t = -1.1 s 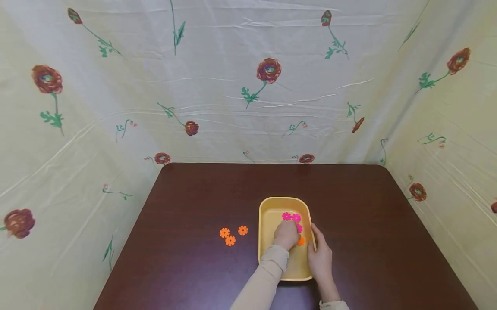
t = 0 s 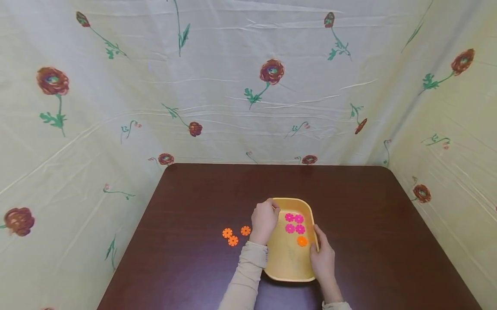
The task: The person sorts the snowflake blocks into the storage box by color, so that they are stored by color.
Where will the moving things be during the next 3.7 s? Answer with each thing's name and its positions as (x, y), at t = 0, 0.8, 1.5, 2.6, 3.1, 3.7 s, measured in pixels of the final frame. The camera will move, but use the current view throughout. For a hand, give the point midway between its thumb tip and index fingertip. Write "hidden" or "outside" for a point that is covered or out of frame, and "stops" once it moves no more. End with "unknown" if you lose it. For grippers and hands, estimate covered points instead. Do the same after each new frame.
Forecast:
orange snowflake block: (245, 231) (245, 231) (245, 231) (248, 230) (252, 221) (264, 216)
left hand: (270, 208) (245, 217) (241, 229) (238, 228) (244, 215) (255, 209)

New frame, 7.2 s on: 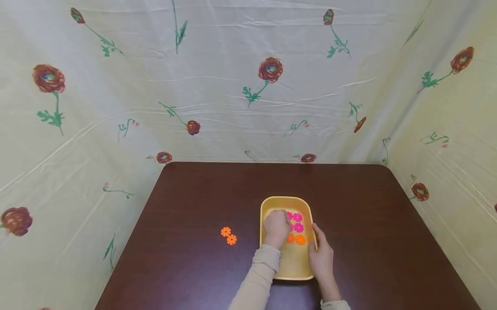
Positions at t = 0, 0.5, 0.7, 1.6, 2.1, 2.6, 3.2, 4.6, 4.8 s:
orange snowflake block: (226, 232) (226, 232) (226, 232) hidden hidden hidden (226, 234) (236, 227) (241, 225)
left hand: (279, 224) (266, 216) (259, 211) (239, 218) (231, 225) (222, 229) (216, 230) (228, 221) (233, 219)

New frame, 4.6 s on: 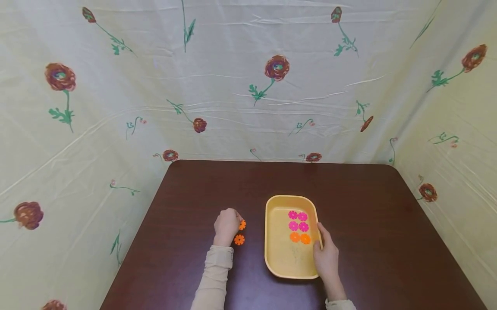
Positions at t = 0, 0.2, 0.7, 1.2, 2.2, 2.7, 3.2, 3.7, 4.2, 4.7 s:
orange snowflake block: (241, 225) (246, 223) (256, 218) (274, 220) (302, 237) (306, 247) (308, 250) stops
left hand: (233, 219) (238, 217) (248, 212) (265, 213) (289, 232) (295, 243) (296, 245) (293, 244) (295, 238) (285, 224)

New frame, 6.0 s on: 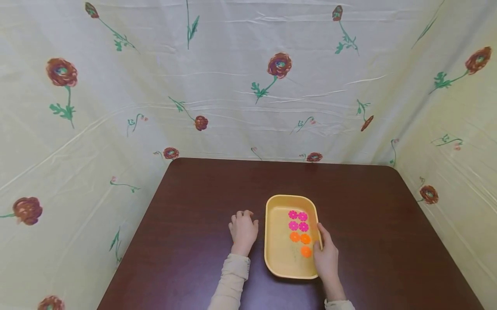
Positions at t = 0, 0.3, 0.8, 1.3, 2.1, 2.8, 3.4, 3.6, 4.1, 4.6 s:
orange snowflake block: (241, 237) (241, 237) (241, 237) (240, 238) (239, 236) (242, 228) (255, 220) (260, 220) (276, 222) (294, 239)
left hand: (248, 217) (242, 224) (237, 235) (233, 239) (231, 235) (232, 224) (246, 214) (252, 213) (268, 215) (286, 232)

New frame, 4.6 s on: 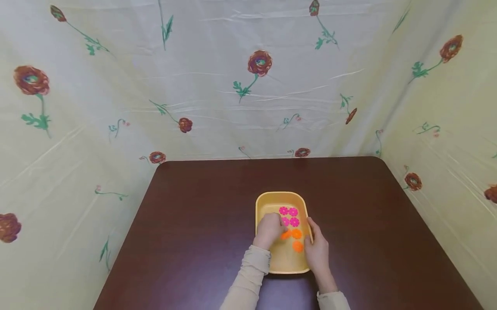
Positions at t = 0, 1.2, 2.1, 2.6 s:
orange snowflake block: (283, 236) (286, 248) (286, 249) hidden
left hand: (276, 229) (280, 242) (281, 241) unknown

